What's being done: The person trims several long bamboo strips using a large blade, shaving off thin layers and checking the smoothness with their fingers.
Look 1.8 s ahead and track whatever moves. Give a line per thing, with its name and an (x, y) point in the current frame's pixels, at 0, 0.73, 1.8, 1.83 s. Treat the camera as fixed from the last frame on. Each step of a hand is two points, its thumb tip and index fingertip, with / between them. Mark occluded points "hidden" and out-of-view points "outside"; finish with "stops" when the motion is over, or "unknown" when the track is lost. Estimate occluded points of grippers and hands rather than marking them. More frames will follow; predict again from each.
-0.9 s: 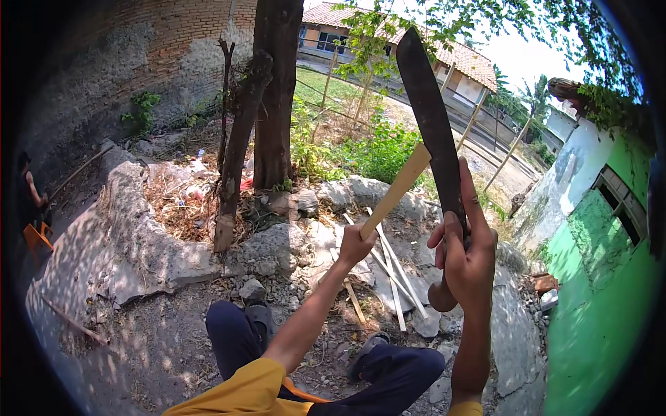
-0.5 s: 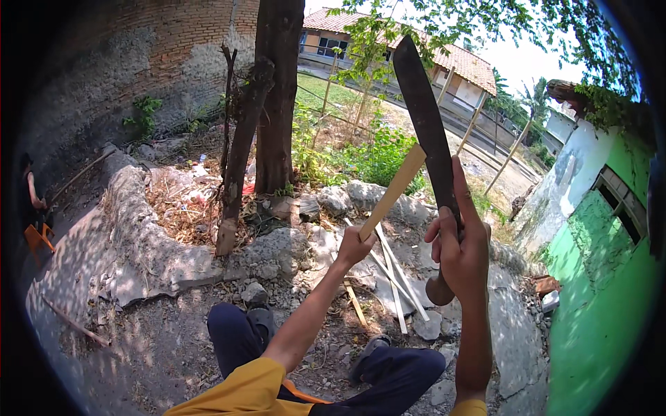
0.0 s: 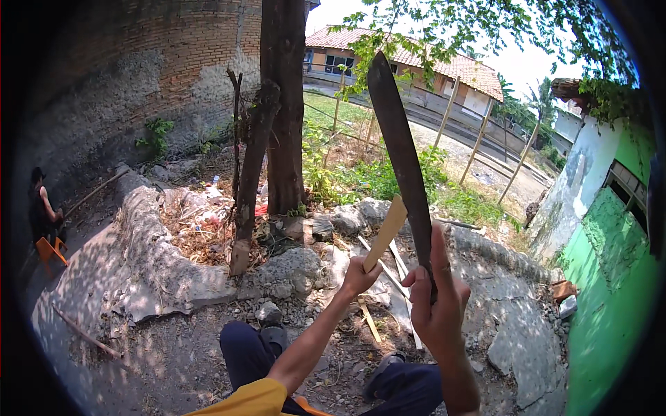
large dark machete: (410, 179) (246, 316) (408, 218) (420, 217)
flat bamboo strip: (383, 238) (318, 314) (355, 261) (361, 261)
left hand: (381, 260)/(372, 271) (354, 294)/(339, 304) (352, 270)/(350, 269) (353, 271)/(352, 269)
right hand: (423, 269)/(438, 222) (344, 371)/(330, 364) (412, 314)/(440, 264) (420, 314)/(449, 265)

